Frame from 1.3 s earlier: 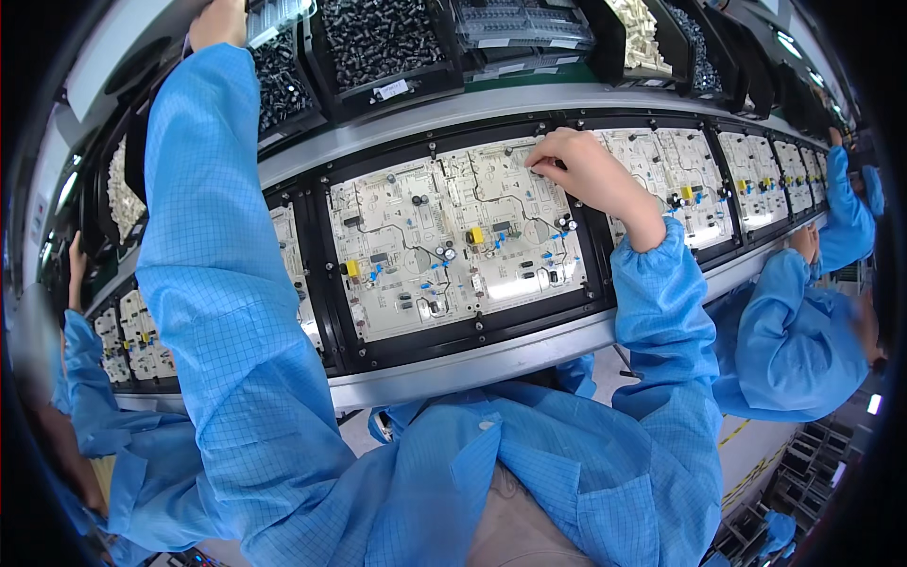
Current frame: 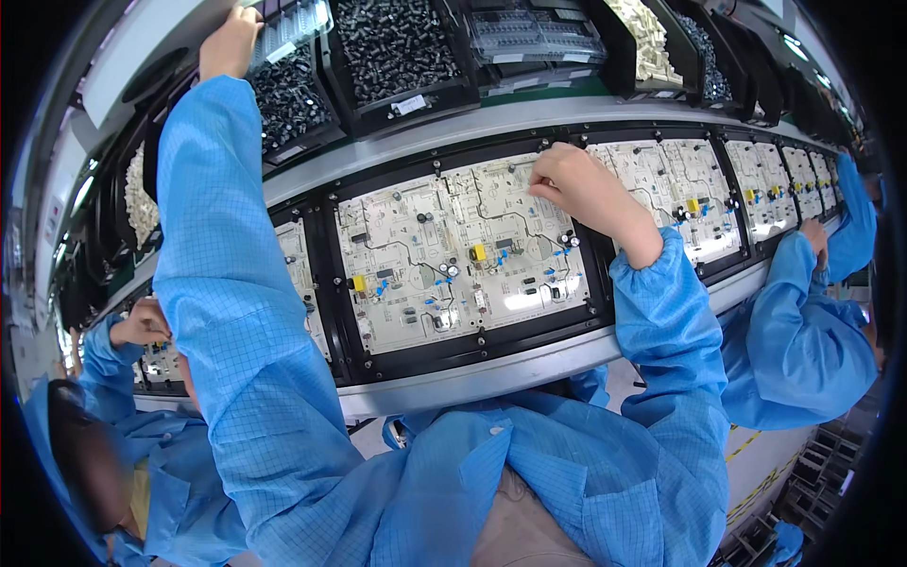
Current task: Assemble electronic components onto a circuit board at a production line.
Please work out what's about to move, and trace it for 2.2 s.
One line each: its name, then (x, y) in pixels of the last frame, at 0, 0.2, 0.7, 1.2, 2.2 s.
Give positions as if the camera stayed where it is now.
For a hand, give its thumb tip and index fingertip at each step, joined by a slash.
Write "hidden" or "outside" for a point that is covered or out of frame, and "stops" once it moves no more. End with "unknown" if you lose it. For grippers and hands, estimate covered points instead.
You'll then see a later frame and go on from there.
left hand: (258, 25)/(251, 18) (265, 23)/(259, 18) (258, 27)/(260, 18) (408, 39)/(410, 23) (466, 193)/(466, 186)
right hand: (535, 191)/(542, 185) (538, 194)/(545, 186) (541, 202)/(548, 192) (534, 190)/(540, 182) (547, 185)/(549, 166)

